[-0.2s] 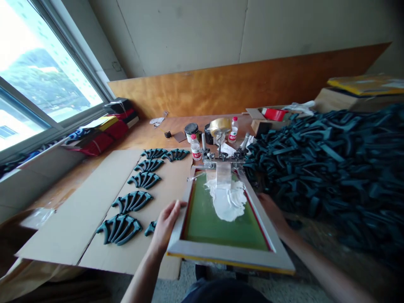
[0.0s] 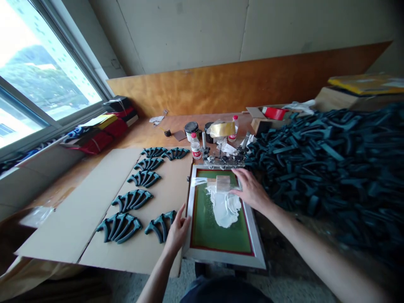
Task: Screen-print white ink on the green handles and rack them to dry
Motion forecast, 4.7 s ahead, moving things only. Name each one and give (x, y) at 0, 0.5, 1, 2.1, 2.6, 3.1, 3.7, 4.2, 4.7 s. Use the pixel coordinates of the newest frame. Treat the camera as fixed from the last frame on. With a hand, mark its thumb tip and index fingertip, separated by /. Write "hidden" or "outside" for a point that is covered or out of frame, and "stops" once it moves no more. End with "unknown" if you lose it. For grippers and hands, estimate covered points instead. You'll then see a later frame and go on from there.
screen printing frame with green mesh: (223, 215) (222, 215) (224, 215) (241, 148) (241, 148) (226, 211) (221, 213) (221, 214) (232, 183)
small wooden squeegee: (223, 183) (236, 215) (223, 188) hidden hidden (223, 173) (227, 217) (230, 218) (222, 148)
green plastic handle: hidden hidden hidden (274, 205) (237, 209) hidden hidden hidden (226, 211)
left hand: (190, 216)/(184, 206) (191, 217)/(188, 210) (189, 214)/(186, 206) (158, 227)/(165, 236) (165, 198)/(167, 205) (176, 199)/(184, 199) (187, 218)/(186, 211) (188, 218)/(186, 211) (167, 173)/(180, 174)
right hand: (234, 187)/(233, 172) (239, 214)/(236, 220) (224, 195)/(218, 185) (275, 215)/(265, 207) (241, 204)/(238, 201) unknown

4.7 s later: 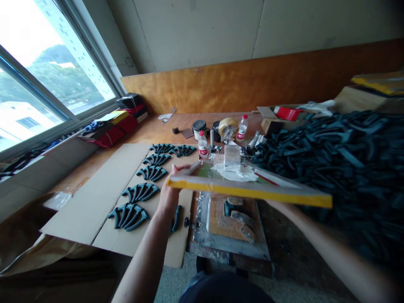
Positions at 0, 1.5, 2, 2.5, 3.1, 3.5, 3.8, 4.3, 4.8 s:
screen printing frame with green mesh: (240, 181) (248, 150) (248, 150) (248, 150) (245, 149) (230, 213) stops
small wooden squeegee: (232, 157) (232, 157) (232, 157) (232, 157) (232, 157) (232, 157) (230, 183) (232, 206) (232, 175)
bunch of green handles: (177, 217) (170, 218) (170, 190) (181, 160) (182, 162) stops
green plastic handle: hidden (159, 223) (161, 191) (175, 159) (176, 161) stops
green plastic handle: hidden (152, 230) (154, 194) (170, 159) (171, 162) stops
green plastic handle: (232, 208) (146, 242) (147, 200) (165, 161) (167, 163) stops
green plastic handle: hidden hidden hidden (247, 205) (231, 208) hidden hidden hidden hidden
left hand: (176, 167)/(188, 169) (174, 229)/(163, 223) (176, 200)/(170, 194) (185, 165)/(182, 162) (183, 149)/(187, 163) (191, 191)/(196, 192) (197, 204)/(192, 195) (197, 205)/(194, 197) (194, 198)/(193, 191)

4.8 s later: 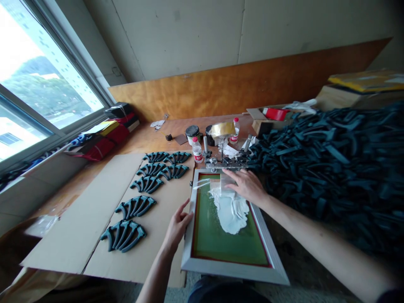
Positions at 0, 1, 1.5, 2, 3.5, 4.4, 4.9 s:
screen printing frame with green mesh: (229, 222) (231, 155) (231, 155) (231, 221) (235, 193) (232, 155) (232, 155)
green plastic handle: hidden (279, 187) (244, 203) hidden (232, 220) (166, 217) (171, 219)
green plastic handle: hidden hidden hidden hidden hidden (275, 187) (249, 196)
right hand: (230, 183)/(226, 170) (276, 194)/(272, 193) (259, 208)/(247, 201) (260, 197)/(255, 196) (253, 181)/(256, 181) (277, 186)/(271, 184) (257, 200)/(250, 192)

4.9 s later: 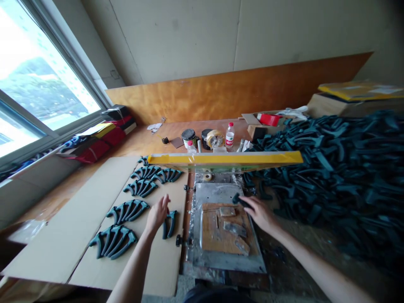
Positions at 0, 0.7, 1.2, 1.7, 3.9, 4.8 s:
screen printing frame with green mesh: (223, 161) (219, 226) stops
small wooden squeegee: hidden (221, 192) (231, 224) (220, 194) (221, 178) (228, 234)
green plastic handle: (241, 200) hidden hidden hidden (149, 232) (149, 232)
left hand: (170, 196)/(170, 200) (186, 222)/(182, 211) (188, 222)/(184, 213) (185, 219)/(181, 209) (175, 204)/(183, 203) (187, 220)/(184, 212)
right hand: (249, 205)/(243, 197) (230, 194)/(227, 183) (233, 227)/(229, 233) (220, 201)/(214, 189) (249, 201)/(244, 201) (233, 233)/(224, 231)

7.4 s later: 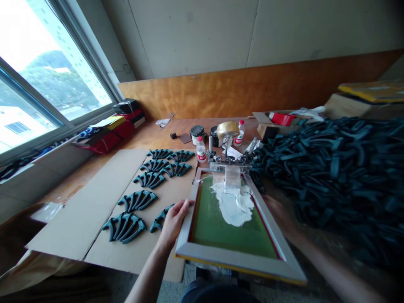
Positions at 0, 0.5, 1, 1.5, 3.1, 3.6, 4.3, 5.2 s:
screen printing frame with green mesh: (232, 221) (227, 220) (227, 221) (243, 185) (246, 155) (246, 155) (253, 161) hidden
small wooden squeegee: (233, 177) (236, 226) (237, 222) (235, 162) (235, 162) (235, 162) (235, 162) (235, 203)
green plastic handle: (180, 211) (180, 211) (180, 211) (180, 211) (180, 212) (184, 191) (185, 185) (185, 185)
green plastic handle: (173, 214) (173, 214) (173, 214) hidden (172, 213) (177, 189) hidden (179, 184)
green plastic handle: (162, 218) (162, 218) (162, 218) hidden (164, 218) (170, 190) hidden (173, 185)
green plastic handle: (156, 225) (156, 225) (156, 225) hidden (156, 227) (163, 192) hidden (168, 187)
green plastic handle: hidden hidden hidden (233, 215) (150, 239) (157, 197) (161, 189) (161, 189)
left hand: (189, 200)/(193, 199) (195, 216)/(193, 209) (195, 215)/(192, 208) (175, 170)/(189, 172) (180, 224)/(170, 219) (182, 203)/(177, 194) (180, 163)/(185, 167) unknown
right hand: (260, 197)/(253, 192) (244, 224)/(240, 228) (241, 223)/(235, 221) (255, 192)/(257, 196) unknown

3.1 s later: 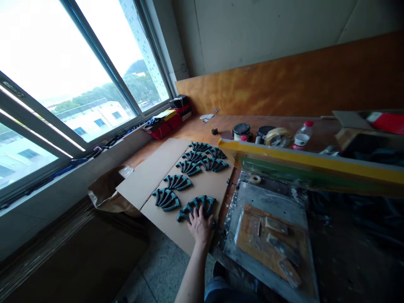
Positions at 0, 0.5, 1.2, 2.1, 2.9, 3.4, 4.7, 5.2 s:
screen printing frame with green mesh: (309, 166) (309, 166) (318, 178) hidden (263, 235) (302, 176) (294, 168) (263, 234)
small wooden squeegee: (287, 172) (287, 172) (287, 172) (278, 219) (275, 213) (286, 157) hidden (275, 198)
green plastic handle: (210, 205) (218, 187) (219, 181) stops
green plastic handle: (204, 203) (212, 183) hidden (214, 179) stops
green plastic handle: (196, 205) (205, 181) hidden (209, 178) stops
green plastic handle: (189, 209) (198, 181) hidden (204, 178) stops
green plastic handle: (182, 216) (193, 184) (197, 179) stops
green plastic handle: hidden hidden (268, 231) hidden hidden (271, 232) (207, 209) (207, 209)
left hand: (209, 216)/(200, 207) (213, 198)/(210, 187) (220, 159)/(223, 164) unknown

